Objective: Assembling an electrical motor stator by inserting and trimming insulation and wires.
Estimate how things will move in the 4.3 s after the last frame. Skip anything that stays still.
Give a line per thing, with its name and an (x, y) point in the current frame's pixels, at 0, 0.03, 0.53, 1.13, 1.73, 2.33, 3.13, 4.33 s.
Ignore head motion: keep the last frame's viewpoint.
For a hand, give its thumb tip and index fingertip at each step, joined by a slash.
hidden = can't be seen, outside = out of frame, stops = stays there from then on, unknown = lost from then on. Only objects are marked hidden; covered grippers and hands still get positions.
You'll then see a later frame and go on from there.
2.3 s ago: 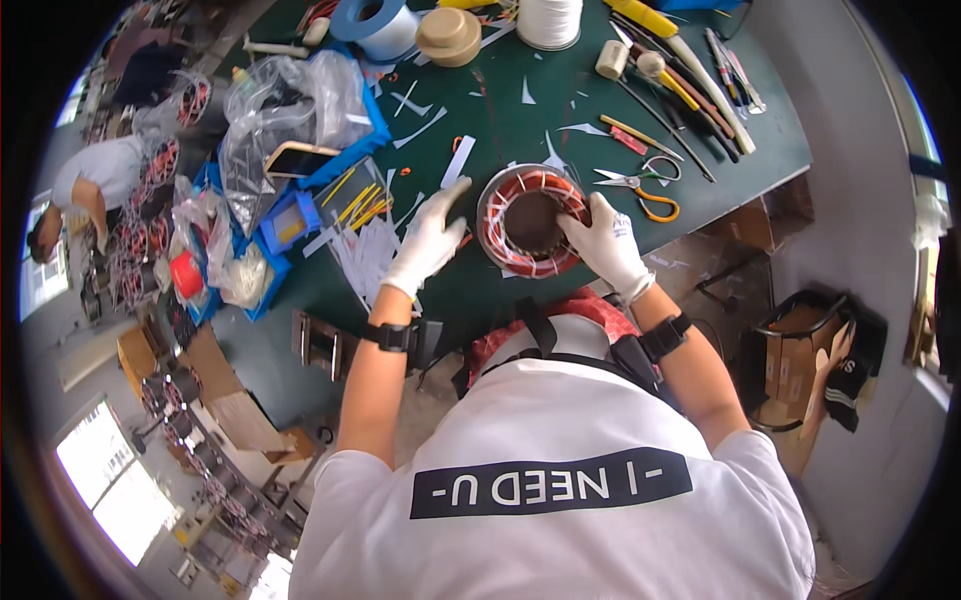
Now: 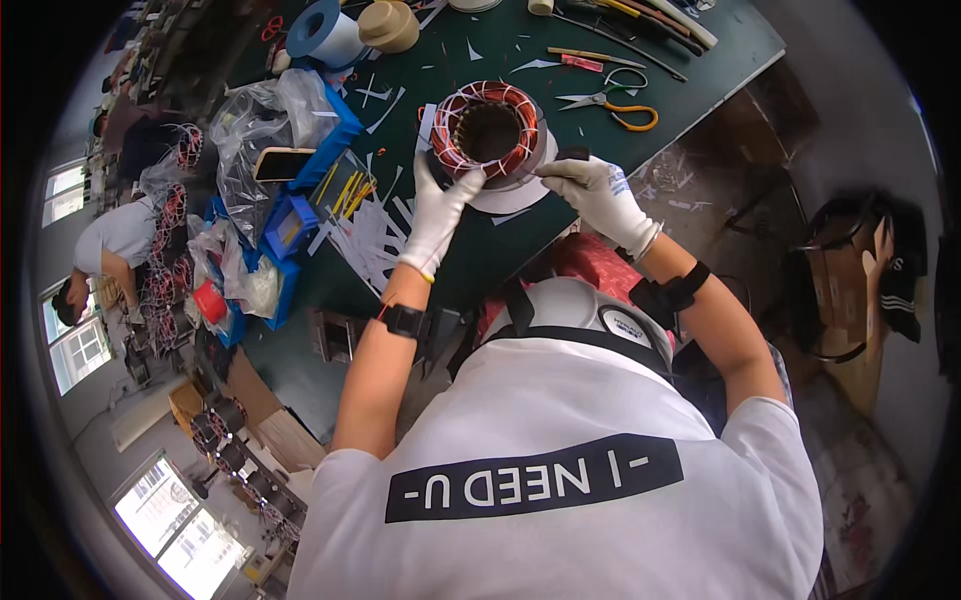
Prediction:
motor stator with copper windings: (488, 138) (489, 137) (494, 127) (507, 136) (506, 136) (512, 132) (508, 122) (509, 121)
small dark flat block: (572, 156) (576, 156) (599, 150) (571, 120) (550, 107) (576, 106) (604, 97) (605, 130)
left hand: (481, 172)/(424, 145) (487, 184)/(426, 152) (532, 179)/(506, 149) (520, 144)/(493, 120) (481, 124)/(481, 112) (505, 126)/(495, 115) (482, 117)/(490, 117) (529, 150)/(494, 127)
right hand: (544, 183)/(537, 169) (549, 185)/(542, 171) (573, 188)/(568, 171) (533, 145)/(528, 124) (542, 121)/(515, 127) (550, 133)/(540, 117) (591, 114)/(591, 84) (600, 152)/(588, 116)

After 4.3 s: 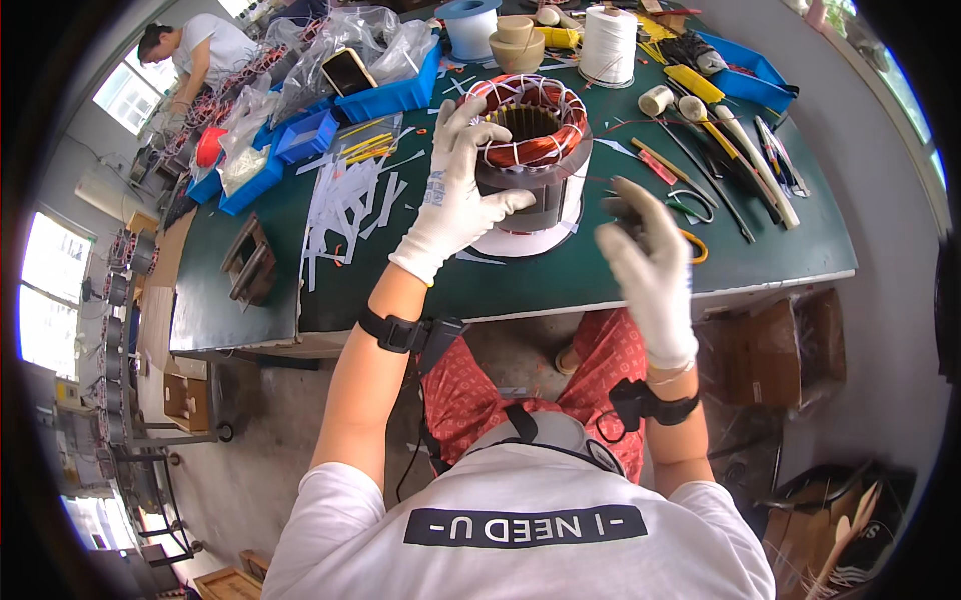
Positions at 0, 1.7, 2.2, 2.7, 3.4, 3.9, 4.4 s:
small dark flat block: (628, 213) (731, 337) (895, 472) hidden hidden hidden hidden
right hand: (607, 235)/(616, 187) (582, 425)/(555, 402) (804, 579)/(796, 584) outside (818, 590)/outside (823, 574)/(805, 582) (821, 575)/(801, 582)

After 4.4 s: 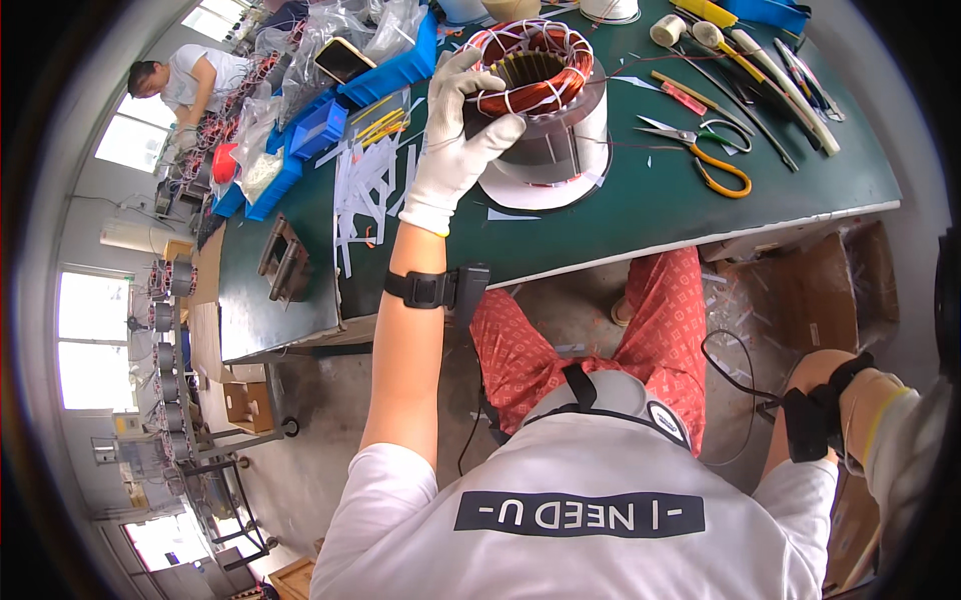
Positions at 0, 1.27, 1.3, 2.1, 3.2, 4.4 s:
motor stator with copper windings: (538, 99) (519, 109) (515, 109) (516, 109) (522, 109) (526, 104)
left hand: (533, 135)/(497, 84) (446, 79)/(479, 98) (435, 72)/(472, 99) (435, 61)/(466, 97) (437, 57)/(468, 92) (447, 87)/(485, 116)

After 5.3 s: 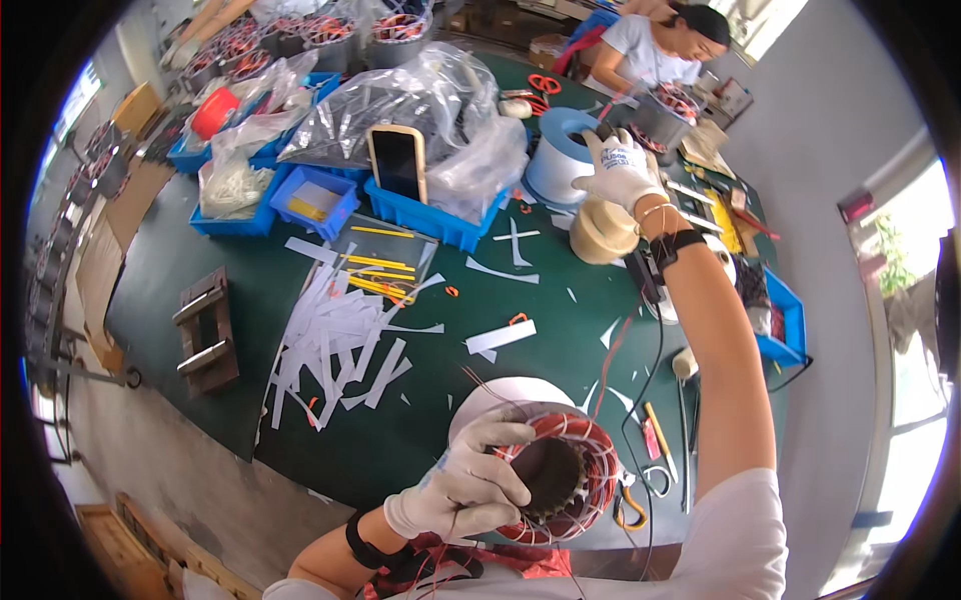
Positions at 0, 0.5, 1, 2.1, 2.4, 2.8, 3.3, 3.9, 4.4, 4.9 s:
small dark flat block: hidden hidden hidden hidden hidden hidden hidden (597, 542) (587, 532) (544, 556)
blue spool of white sleeving: (565, 156) (588, 136) (682, 82) (545, 242) (535, 235) (590, 291) stops
long white sleeving strand: hidden hidden hidden (385, 96) (472, 326) (594, 447) (642, 494) (594, 511) (551, 513) (549, 518)
left hand: (514, 512)/(516, 519) (487, 542)/(518, 506) (529, 95)/(576, 108) (271, 178)/(275, 199) (385, 404)/(394, 389) (590, 179)/(644, 82) (374, 508)/(386, 497) (538, 525)/(543, 511) (536, 525)/(545, 506) (530, 535)/(537, 522)
right hand: (582, 182)/(589, 141) (607, 142)/(626, 132) (783, 144)/(738, 127) (588, 254)/(597, 219) (533, 272)/(537, 236) (800, 134)/(756, 119) (670, 562)/(662, 538) (562, 552)/(560, 531) (554, 540)/(552, 520) (548, 544)/(539, 529)

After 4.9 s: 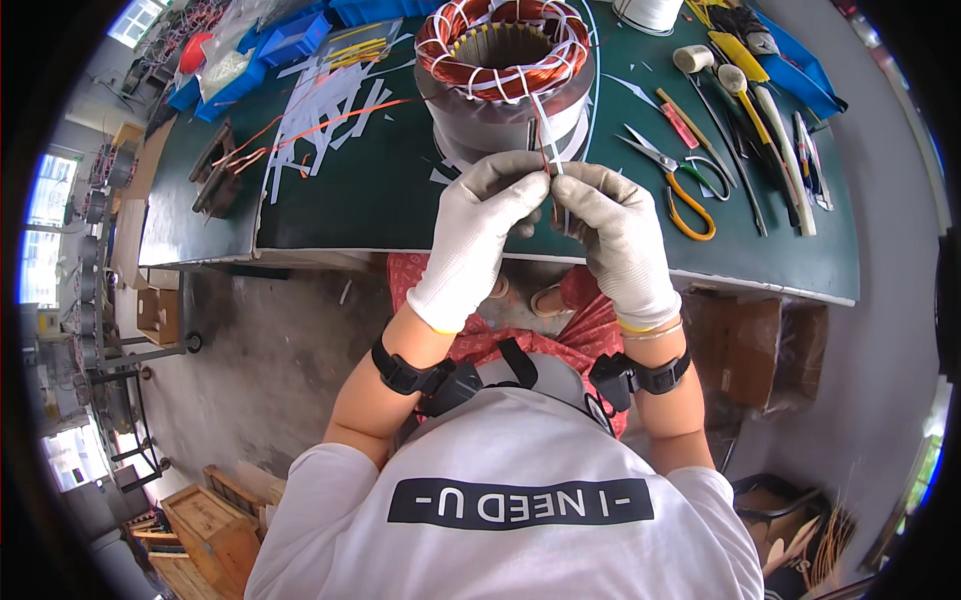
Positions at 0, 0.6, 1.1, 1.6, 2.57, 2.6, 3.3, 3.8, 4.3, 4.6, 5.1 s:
small dark flat block: (568, 219) (672, 187) (722, 173) (725, 266) hidden hidden hidden (655, 178) (652, 172) (651, 173) (617, 106)
scissors with orange and green handles: (680, 178) (680, 178) (676, 178) (714, 258) (691, 262) (704, 255) (751, 205) stops
long white sleeving strand: (548, 142) (547, 144) (609, 185) (664, 155) (622, 115) (622, 112) (609, 55) outside stops
short white sleeve piece: hidden hidden hidden hidden (667, 127) (667, 127) (674, 156) (681, 195) (692, 202) (690, 212) (585, 112)
left hand: (534, 177)/(543, 168) (548, 197)/(552, 186) (580, 219)/(582, 223) (636, 172)/(637, 180) (633, 205)/(624, 202) (632, 205)/(624, 201) (540, 192)/(551, 169) (590, 163)/(618, 148) (603, 162)/(617, 144) (596, 162)/(617, 148) (472, 115)/(481, 49)
right hand: (560, 182)/(546, 174) (561, 178)/(545, 173) (700, 197)/(701, 166) (696, 266)/(720, 256) (666, 263)/(694, 284) (674, 259)/(702, 278) (668, 120)/(668, 105) (670, 187)/(672, 180) (674, 192)/(678, 186) (658, 192)/(673, 187) (544, 110)/(557, 96)

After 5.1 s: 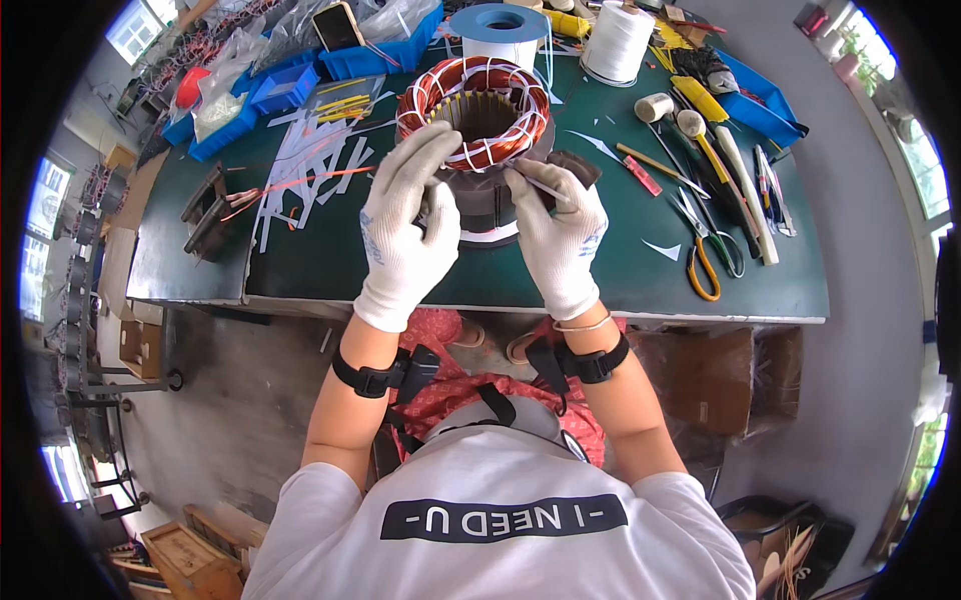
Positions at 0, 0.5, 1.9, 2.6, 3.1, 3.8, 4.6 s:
round white-topped turntable: (483, 232) (510, 223) (477, 226) stops
small dark flat block: (575, 168) (603, 137) (778, 239) (571, 295) (558, 284) (552, 247) (480, 240)
long white sleeving strand: (550, 67) (551, 66) (676, 159) (546, 248) (536, 243) (522, 233) (465, 181)
short white sleeve piece: (541, 184) (567, 185) stops
left hand: (447, 183)/(454, 124) (491, 206)/(476, 137) (400, 229)/(394, 205) (472, 324)/(472, 306) (464, 345)/(467, 331) (483, 358)/(481, 348) (410, 239)/(426, 238)
right hand: (511, 176)/(522, 162) (594, 150)/(593, 139) (805, 255)/(789, 226) (537, 323)/(535, 306) (523, 305)/(520, 291) (521, 266)/(518, 267) (476, 201)/(479, 228)

